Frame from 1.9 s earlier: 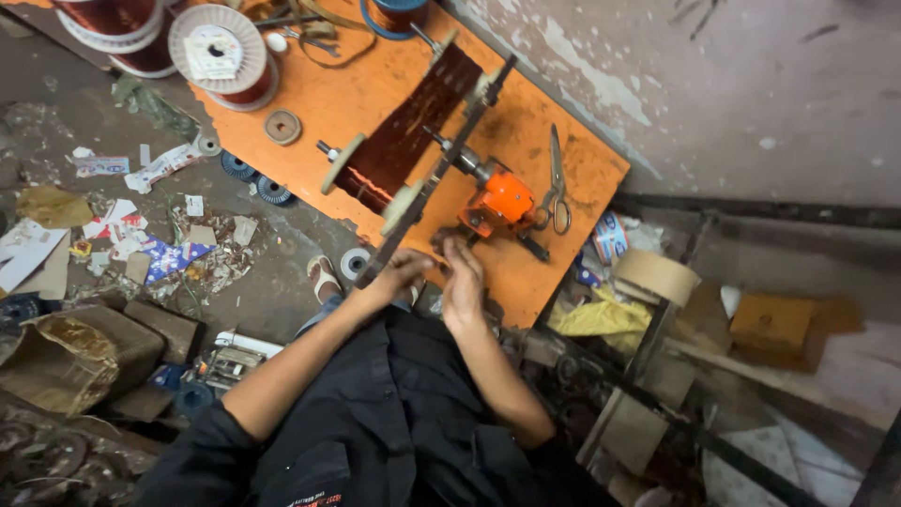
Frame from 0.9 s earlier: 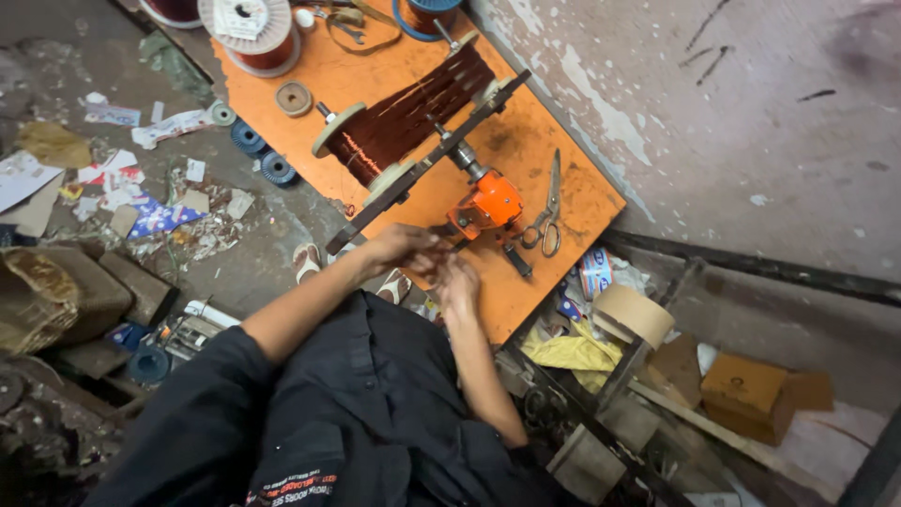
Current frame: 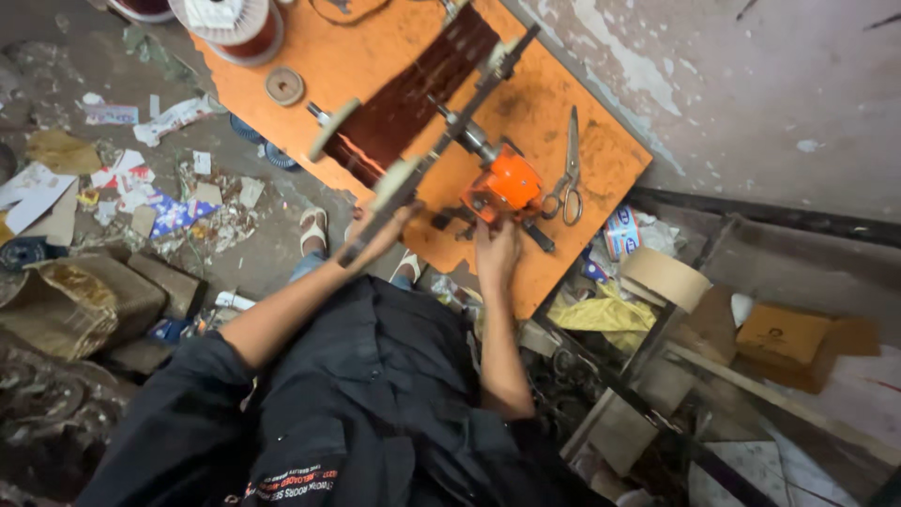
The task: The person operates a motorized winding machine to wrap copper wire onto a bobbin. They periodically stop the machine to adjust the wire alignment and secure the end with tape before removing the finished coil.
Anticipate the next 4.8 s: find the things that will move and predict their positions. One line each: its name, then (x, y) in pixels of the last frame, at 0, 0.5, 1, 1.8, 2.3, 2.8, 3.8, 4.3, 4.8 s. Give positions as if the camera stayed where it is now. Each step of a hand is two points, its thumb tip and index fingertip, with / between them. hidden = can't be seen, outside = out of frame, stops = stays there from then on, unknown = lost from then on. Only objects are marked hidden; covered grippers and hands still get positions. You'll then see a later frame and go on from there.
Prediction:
silver open-ended wrench: hidden (374, 118) (303, 106) (313, 138) (312, 141) (313, 141) (317, 188) (330, 200) (321, 197)
copper wire coil: (411, 96) (427, 112) stops
wooden winding arm with bobbins: (442, 144) (490, 170) (469, 164) (462, 165) (465, 161) (466, 162) (455, 148) (466, 155) (461, 155)
left hand: (415, 211)/(408, 197) (375, 140)/(369, 116) (312, 117)/(325, 132) (348, 166)/(352, 163) (347, 169)/(352, 162) (346, 167)/(350, 157) (332, 198)/(345, 175) (323, 207)/(324, 216) (310, 208)/(301, 225)
right hand: (480, 218)/(491, 216) (486, 217)/(485, 217) (454, 293)/(439, 286) (414, 275)/(392, 269) (427, 253)/(405, 248) (419, 266)/(404, 263) (409, 258)/(389, 248) (417, 263)/(400, 253) (417, 262)/(397, 256)

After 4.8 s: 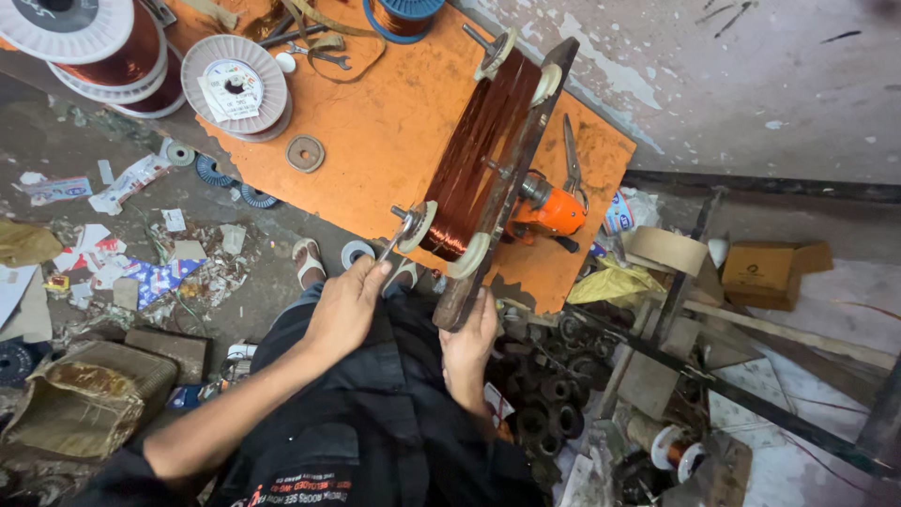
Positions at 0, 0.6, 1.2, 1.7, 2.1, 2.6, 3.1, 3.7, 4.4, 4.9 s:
silver open-ended wrench: (387, 251) (377, 269) (380, 249) (382, 237) (374, 257) (377, 164) (343, 223) (354, 154) (354, 147) (354, 142)
copper wire coil: (479, 155) (479, 155) (479, 155) (479, 155) (479, 155) (479, 155) (479, 155) (479, 155) (450, 147) (452, 149)
wooden winding arm with bobbins: (510, 183) (495, 177) (503, 144) (499, 180) (501, 172) (491, 176) (496, 159) (483, 180) (521, 161) (532, 144)
left hand: (383, 264)/(372, 281) (364, 296)/(359, 295) (460, 256)/(483, 231) (364, 210)/(364, 224) (371, 282)/(364, 274) (388, 88)/(387, 125) (329, 240)/(321, 272) (351, 161)/(358, 156) (412, 116)/(411, 109) (464, 195)/(453, 166)
right hand: (485, 289)/(463, 287) (484, 290)/(464, 280) (460, 301)/(458, 289) (460, 290)/(451, 278) (463, 286)/(449, 280) (457, 275)/(439, 280) (470, 285)/(456, 295) (494, 252)/(495, 249) (504, 175)/(507, 165) (490, 187)/(527, 110)

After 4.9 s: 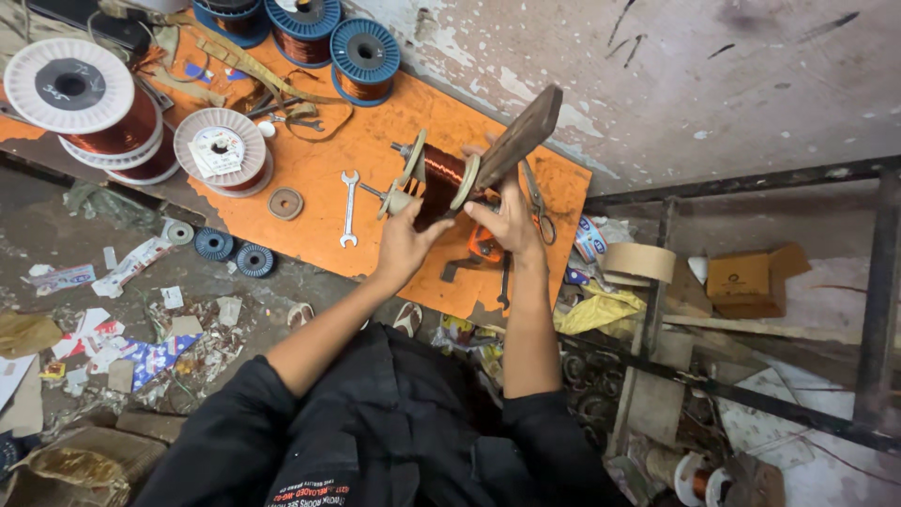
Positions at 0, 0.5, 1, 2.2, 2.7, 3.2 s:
copper wire coil: (436, 187) (398, 155) (352, 220) (546, 355) (600, 366) (594, 373)
wooden winding arm with bobbins: (496, 162) (485, 163) (484, 173) (777, 277) stops
left hand: (451, 223)/(438, 200) (384, 155)/(391, 166) (329, 161)/(338, 160) (569, 396)/(591, 326) (601, 408)/(618, 348) (616, 366)/(621, 351)
right hand: (466, 205)/(488, 137) (460, 199)/(476, 148) (462, 207)/(476, 156) (537, 373)/(560, 366) (599, 382)/(617, 374) (609, 405)/(662, 376)

